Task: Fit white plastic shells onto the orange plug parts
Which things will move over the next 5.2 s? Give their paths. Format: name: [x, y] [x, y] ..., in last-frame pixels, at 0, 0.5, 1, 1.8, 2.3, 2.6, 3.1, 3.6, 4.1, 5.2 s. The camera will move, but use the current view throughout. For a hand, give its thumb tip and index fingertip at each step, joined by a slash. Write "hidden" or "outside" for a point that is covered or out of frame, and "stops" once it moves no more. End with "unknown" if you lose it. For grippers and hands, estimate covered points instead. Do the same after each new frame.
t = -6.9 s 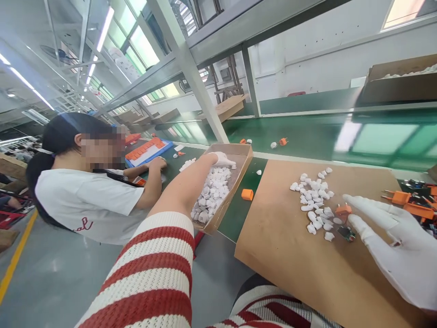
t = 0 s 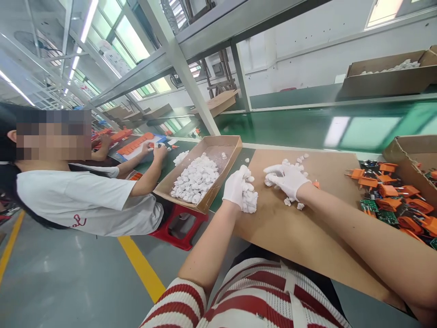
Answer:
left hand: [247, 163]/[249, 178] [253, 164]/[251, 175] [266, 170]/[262, 169] [261, 168]/[259, 165] [259, 169]/[256, 164] [259, 169]/[255, 163] [257, 168]/[257, 164] [258, 168]/[257, 164] [258, 167]/[256, 171] [258, 179]/[259, 166]
right hand: [266, 180]/[263, 177] [277, 183]/[279, 177] [263, 176]/[261, 167] [264, 175]/[265, 176] [264, 179]/[264, 175] [266, 179]/[266, 174] [258, 181]/[264, 176] [268, 178]/[264, 173] [273, 175]/[266, 169] [273, 172]/[267, 163]

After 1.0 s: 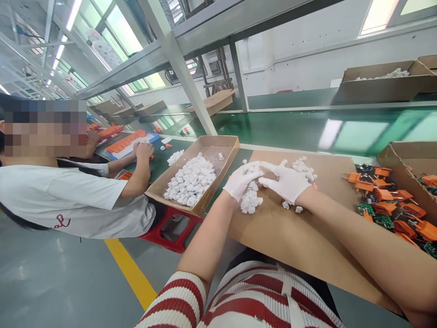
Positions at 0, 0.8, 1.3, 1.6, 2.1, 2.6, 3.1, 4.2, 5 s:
left hand: [265, 173]/[261, 171] [260, 171]/[257, 168] [257, 171]/[254, 166] [258, 171]/[253, 165] [255, 170]/[255, 166] [256, 170]/[255, 166] [256, 170]/[254, 173] [256, 182]/[258, 168] [253, 185]/[248, 159]
right hand: [261, 179]/[259, 170] [263, 178]/[263, 179] [262, 182]/[262, 177] [264, 182]/[264, 177] [256, 183]/[262, 179] [266, 181]/[262, 175] [271, 178]/[265, 171] [271, 175]/[265, 165] [259, 182]/[253, 172]

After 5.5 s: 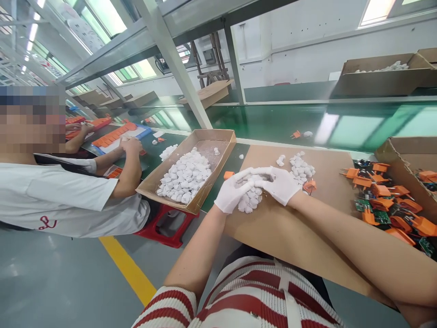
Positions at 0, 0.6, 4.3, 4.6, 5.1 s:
left hand: [255, 181]/[254, 170] [245, 175]/[243, 177] [245, 175]/[246, 177] [246, 178]/[245, 178] [246, 166]/[248, 168]
right hand: [255, 181]/[250, 174] [264, 163]/[264, 172] unknown

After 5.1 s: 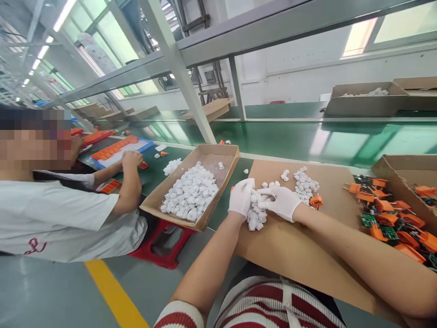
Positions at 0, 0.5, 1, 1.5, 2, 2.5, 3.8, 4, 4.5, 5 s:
handful of white plastic shells: [257, 210] [257, 209] [256, 213] [256, 213] [256, 212] [256, 214] [252, 218] [248, 217] [248, 224] [248, 210]
left hand: [253, 180]/[255, 182] [259, 190]/[253, 185] [253, 186]/[254, 188] [258, 190]/[254, 183] [259, 191]/[259, 185] [252, 185]/[253, 180] [255, 224]/[252, 223] [256, 226]/[246, 206] [246, 224]/[242, 211] [238, 205]/[235, 198]
right hand: [261, 202]/[254, 197] [268, 190]/[259, 191] [276, 181]/[272, 190] [274, 184]/[264, 190] [266, 187]/[258, 189] [271, 184]/[261, 182] [260, 198]/[253, 190] [262, 199]/[251, 196] [254, 224]/[249, 222] [258, 208]/[251, 206]

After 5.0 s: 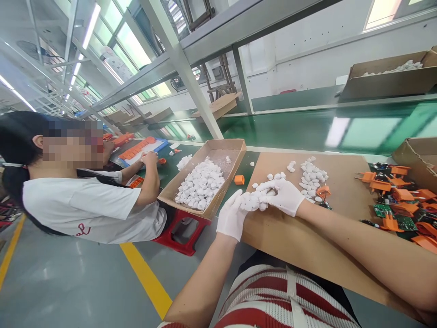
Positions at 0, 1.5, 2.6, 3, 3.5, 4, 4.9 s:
handful of white plastic shells: [253, 201] [257, 209] [244, 203] [251, 202] [251, 213] [254, 215] [250, 212]
left hand: [242, 196]/[240, 190] [255, 190]/[251, 185] [241, 198]/[244, 199] [246, 193]/[253, 200] [249, 203]/[253, 207] [254, 225]/[265, 195] [261, 205]/[257, 209]
right hand: [261, 199]/[255, 197] [262, 187]/[257, 189] [265, 197]/[260, 200] [253, 209]/[251, 197] [258, 193]/[255, 198] [255, 224]/[246, 209] [257, 198]/[261, 206]

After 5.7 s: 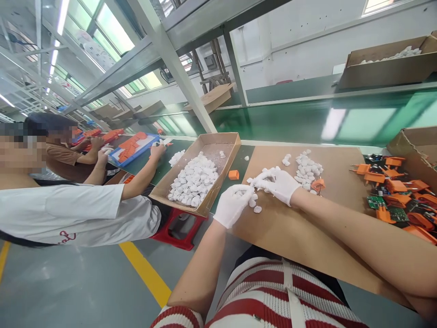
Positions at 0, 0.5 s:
left hand: [253, 192]/[254, 194] [234, 176]/[247, 179]
right hand: [258, 181]/[254, 184] [250, 192]/[243, 187]

